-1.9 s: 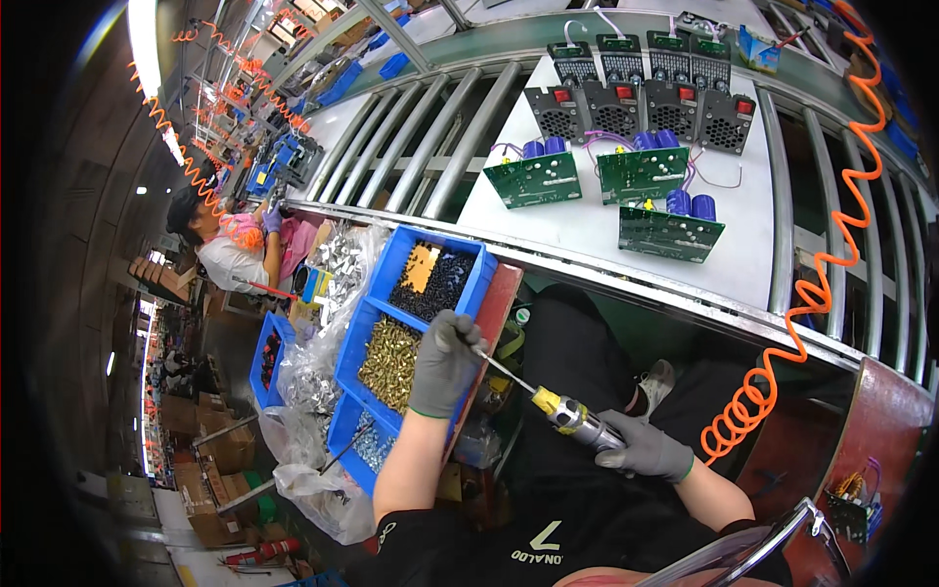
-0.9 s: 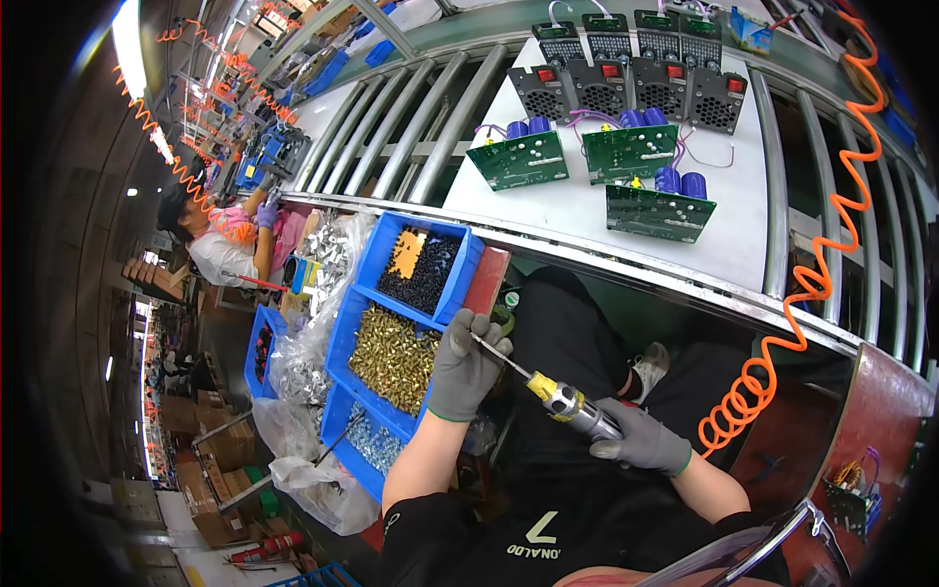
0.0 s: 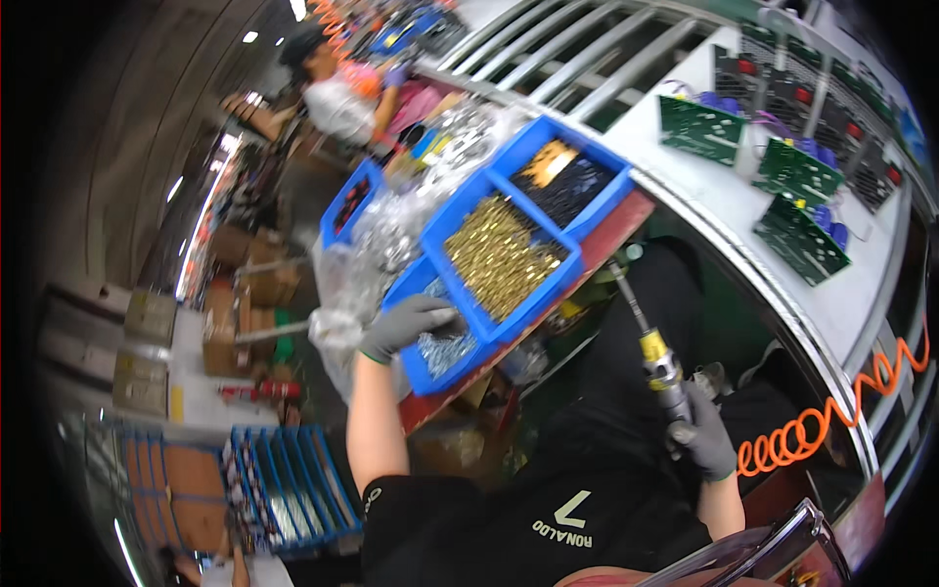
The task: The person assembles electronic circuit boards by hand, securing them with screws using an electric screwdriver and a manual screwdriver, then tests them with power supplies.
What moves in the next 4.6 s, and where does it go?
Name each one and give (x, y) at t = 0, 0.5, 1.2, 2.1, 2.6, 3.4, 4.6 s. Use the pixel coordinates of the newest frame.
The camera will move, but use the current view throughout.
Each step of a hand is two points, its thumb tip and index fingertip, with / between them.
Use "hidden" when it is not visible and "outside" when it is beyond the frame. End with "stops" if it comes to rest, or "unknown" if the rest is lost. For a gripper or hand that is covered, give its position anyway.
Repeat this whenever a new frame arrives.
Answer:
yellow and silver power screwdriver: (665, 376) (663, 382) (661, 384) (766, 386) (786, 380) (794, 366) (792, 367)
small metal bracket: hidden hidden hidden (679, 136) (842, 212) (843, 231) (837, 254)
left hand: (446, 312)/(457, 323) (372, 351)/(363, 335) (363, 355)/(361, 351) (664, 128)/(681, 142) (845, 212)/(842, 216) (846, 229)/(844, 224) (851, 259)/(842, 261)
right hand: (668, 430)/(665, 390) (669, 434)/(665, 398) (666, 434)/(662, 401) (741, 437)/(746, 414) (762, 416)/(761, 405) (782, 406)/(760, 397) (779, 407)/(759, 397)

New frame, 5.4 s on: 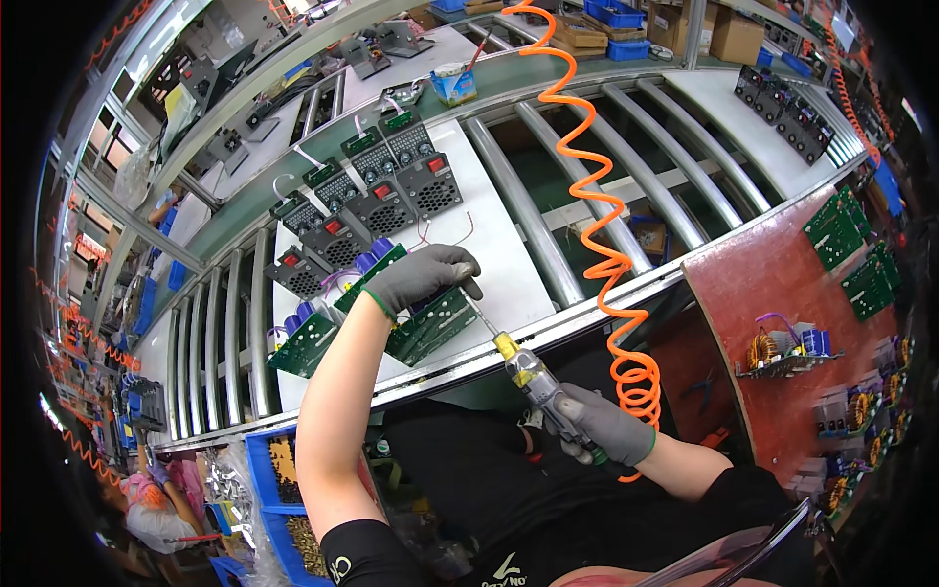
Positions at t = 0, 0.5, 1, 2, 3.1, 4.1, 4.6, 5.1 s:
yellow and silver power screwdriver: (531, 376) (534, 375) (531, 371) (551, 411) (556, 456) (524, 441) (512, 442) (490, 450)
green circuit board with blue capacitors: (433, 321) (436, 327) (438, 328) (437, 321) (798, 273) (770, 288) stops
green circuit board with blue capacitors: (367, 277) (367, 277) (367, 277) (367, 277) (367, 277) (389, 283) (446, 306) (443, 309)
left hand: (474, 270)/(474, 278) (486, 252)/(461, 283) (482, 255)/(460, 282) (443, 318)/(459, 267) (803, 273)/(821, 251) (376, 277)/(369, 244) (410, 308)/(398, 279) (319, 445)/(310, 438)
right hand: (556, 398)/(550, 417) (559, 396)/(549, 415) (567, 382)/(558, 419) (572, 427)/(563, 439) (551, 469)/(541, 466) (540, 461)/(536, 458) (534, 462)/(529, 461) (516, 465)/(511, 465)

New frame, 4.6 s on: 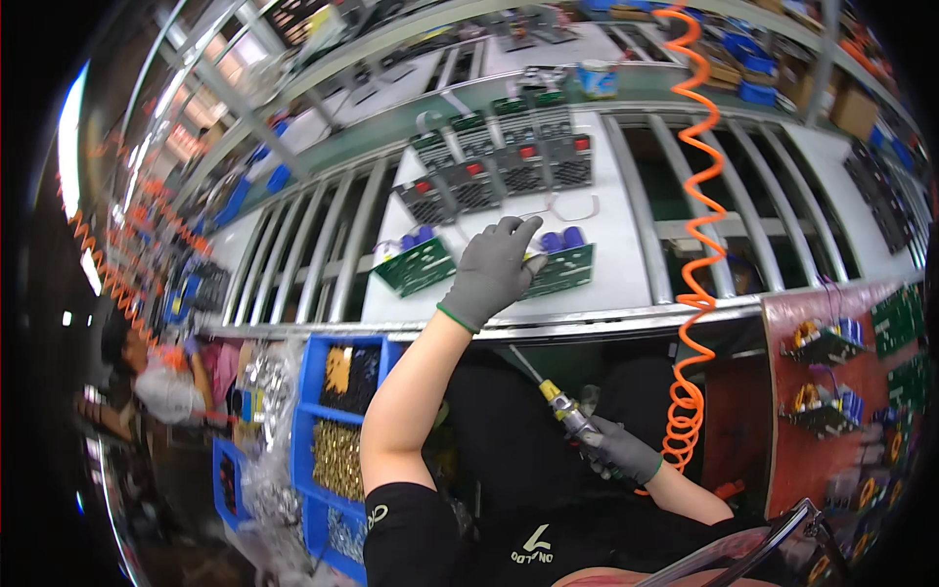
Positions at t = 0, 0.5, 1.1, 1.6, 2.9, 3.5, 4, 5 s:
yellow and silver power screwdriver: (568, 412) (549, 411) (537, 426) (522, 448) (522, 447) (524, 434) (528, 433) (601, 388)
left hand: (527, 258)/(524, 230) (380, 365)/(372, 356) (360, 357)/(356, 356) (393, 399)/(401, 384) (351, 446)/(357, 445) outside/(309, 586) outside (478, 329)/(486, 300)
right hand: (583, 436)/(575, 437) (568, 431)/(560, 433) (556, 450)/(553, 447) (546, 482)/(542, 459) (559, 474)/(541, 457) (561, 449)/(543, 442) (561, 452)/(543, 441) (620, 427)/(607, 413)

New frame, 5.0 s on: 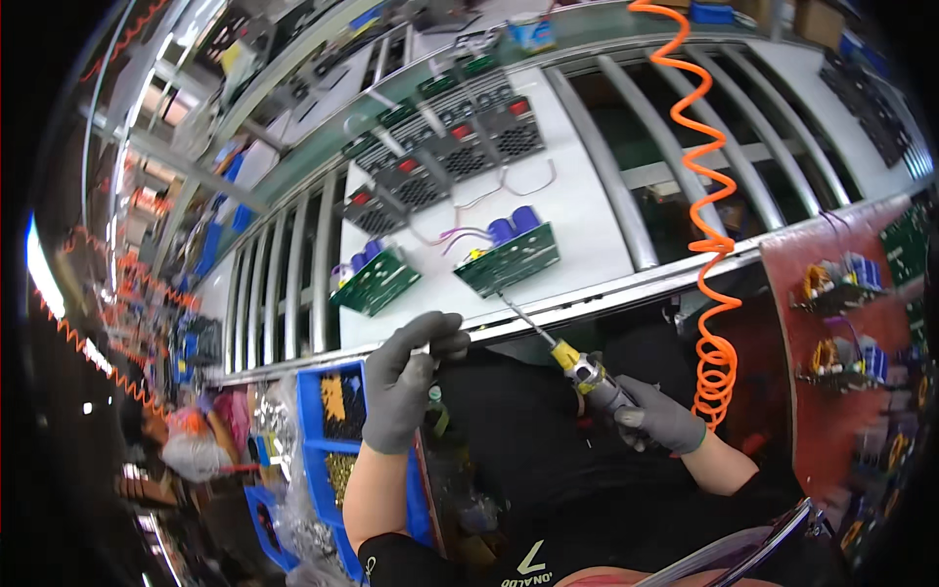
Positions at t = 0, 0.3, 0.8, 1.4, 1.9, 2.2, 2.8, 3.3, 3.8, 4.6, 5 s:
yellow and silver power screwdriver: (588, 377) (620, 334) (610, 324) (605, 327) (604, 326) (603, 325) (602, 325) (601, 329) (603, 326) (644, 349) (626, 361)
green circuit board with blue capacitors: (508, 258) (508, 258) (508, 258) (508, 258) (508, 258) (508, 258) (508, 258) (508, 258) (518, 268) (526, 226) (502, 202)
small metal bracket: (421, 351) (473, 270) (534, 179) (544, 199) (570, 204) (565, 212) (562, 222) (558, 223) (553, 212) (544, 196) (527, 170)
left hand: (426, 358)/(433, 319) (487, 240)/(485, 237) (523, 189)/(530, 186) (535, 204)/(535, 205) (564, 211)/(564, 212) (556, 207)/(557, 210) (558, 211)/(558, 217) (557, 214)/(557, 218) (568, 198)/(541, 224) (517, 224)/(530, 187) (385, 265)/(376, 249)
right hand: (614, 418)/(601, 401) (635, 378)/(628, 371) (625, 363)/(618, 358) (629, 355)/(615, 371) (622, 358)/(614, 367) (622, 358)/(613, 365) (623, 361)/(613, 368) (623, 359)/(613, 376) (626, 353)/(616, 377) (662, 371)/(647, 372) (646, 385)/(635, 385)

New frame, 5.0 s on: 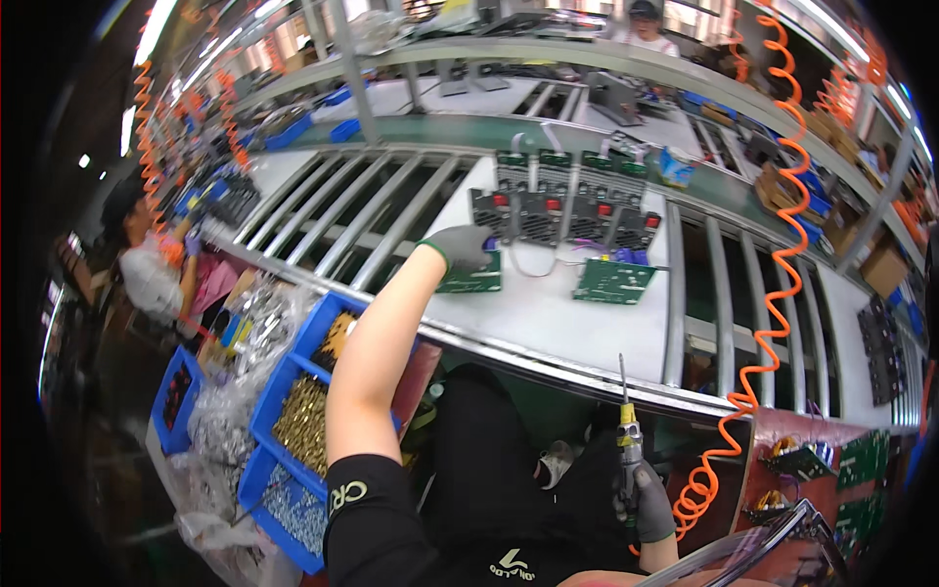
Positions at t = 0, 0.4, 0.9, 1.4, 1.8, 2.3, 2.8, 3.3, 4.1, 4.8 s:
yellow and silver power screwdriver: (629, 445) (596, 436) (544, 452) (530, 465) (518, 486) (519, 489) (521, 490) (516, 487) (508, 487) (518, 476)
green circuit board with blue capacitors: (469, 270) (538, 317) stops
left hand: (486, 263)/(483, 245) (550, 298)/(538, 277) (383, 367)/(375, 353) (377, 357)/(376, 351) (425, 415)/(429, 400) (404, 418)/(434, 418) (426, 421)/(440, 427) (313, 470)/(327, 462) (254, 551)/(247, 549) (193, 448)/(189, 430)
right hand: (639, 469)/(624, 468) (612, 463)/(600, 465) (563, 479)/(553, 476) (545, 498)/(537, 482) (541, 521)/(529, 496) (542, 525)/(529, 501) (543, 524)/(531, 500) (543, 516)/(524, 497) (537, 513)/(521, 496) (542, 507)/(530, 488)

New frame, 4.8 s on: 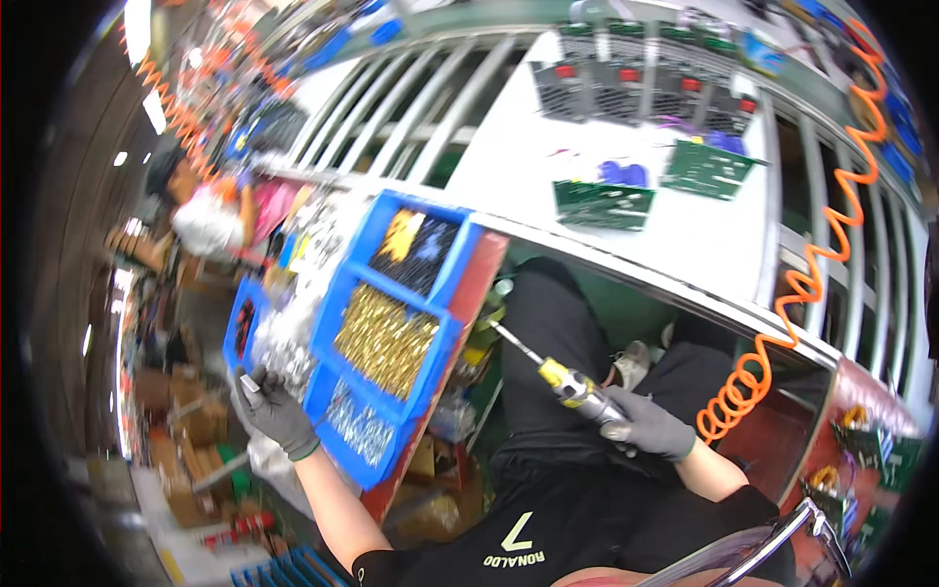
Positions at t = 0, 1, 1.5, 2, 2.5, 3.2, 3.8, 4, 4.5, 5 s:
yellow and silver power screwdriver: (581, 393) (661, 321) (667, 311) (665, 335) (639, 359) (642, 363) (658, 328) (659, 321) stops
small metal bracket: (249, 384) (655, 158) (653, 163) hidden hidden hidden hidden (599, 135) (641, 151) (646, 168)
left hand: (245, 381)/(242, 364) (655, 163)/(658, 159) (652, 162)/(656, 159) (610, 211)/(620, 198) (600, 213)/(622, 221) (606, 226)/(628, 232) (588, 150)/(591, 127) (594, 122)/(604, 110) (641, 151)/(644, 149) (646, 163)/(648, 161)
right hand: (601, 434)/(593, 407) (658, 361)/(653, 356) (672, 353)/(658, 354) (676, 383)/(652, 373) (642, 414)/(637, 390) (643, 414)/(639, 389) (654, 374)/(647, 367) (657, 363)/(648, 358) (657, 358)/(646, 357) (666, 354)/(647, 354)

